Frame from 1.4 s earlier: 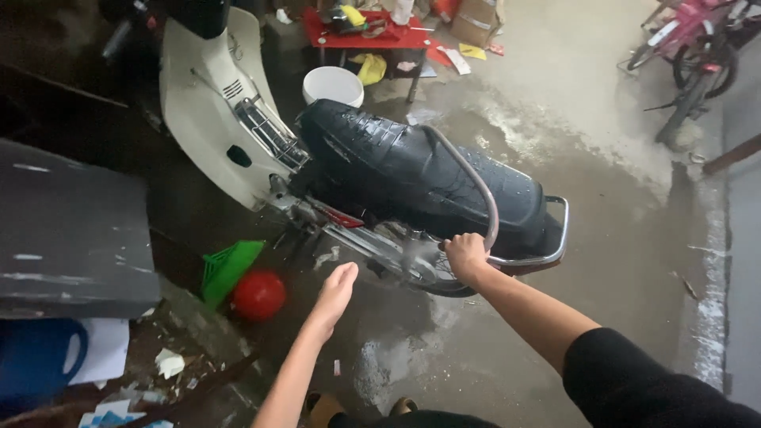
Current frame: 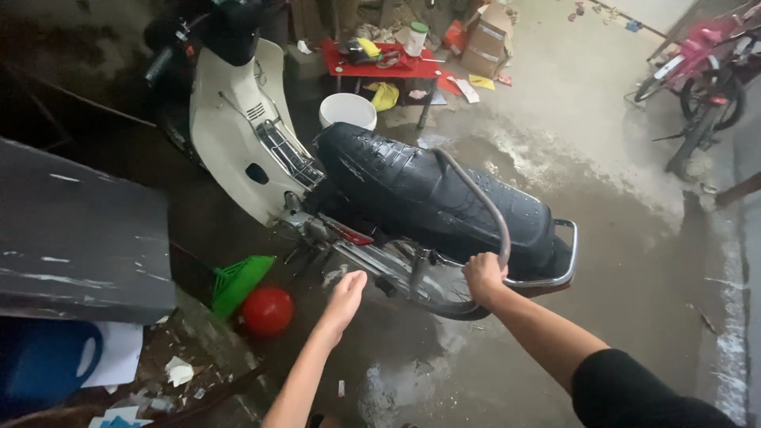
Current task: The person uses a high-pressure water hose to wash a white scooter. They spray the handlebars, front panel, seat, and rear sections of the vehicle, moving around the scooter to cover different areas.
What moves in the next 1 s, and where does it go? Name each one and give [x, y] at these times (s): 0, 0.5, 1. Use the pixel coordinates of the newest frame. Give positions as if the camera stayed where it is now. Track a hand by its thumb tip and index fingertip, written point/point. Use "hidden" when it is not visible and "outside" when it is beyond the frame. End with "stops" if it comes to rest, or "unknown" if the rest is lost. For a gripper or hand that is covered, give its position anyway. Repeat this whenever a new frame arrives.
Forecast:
left hand: [364, 271]/[362, 273] [385, 283]/[386, 287] [453, 284]/[457, 281]

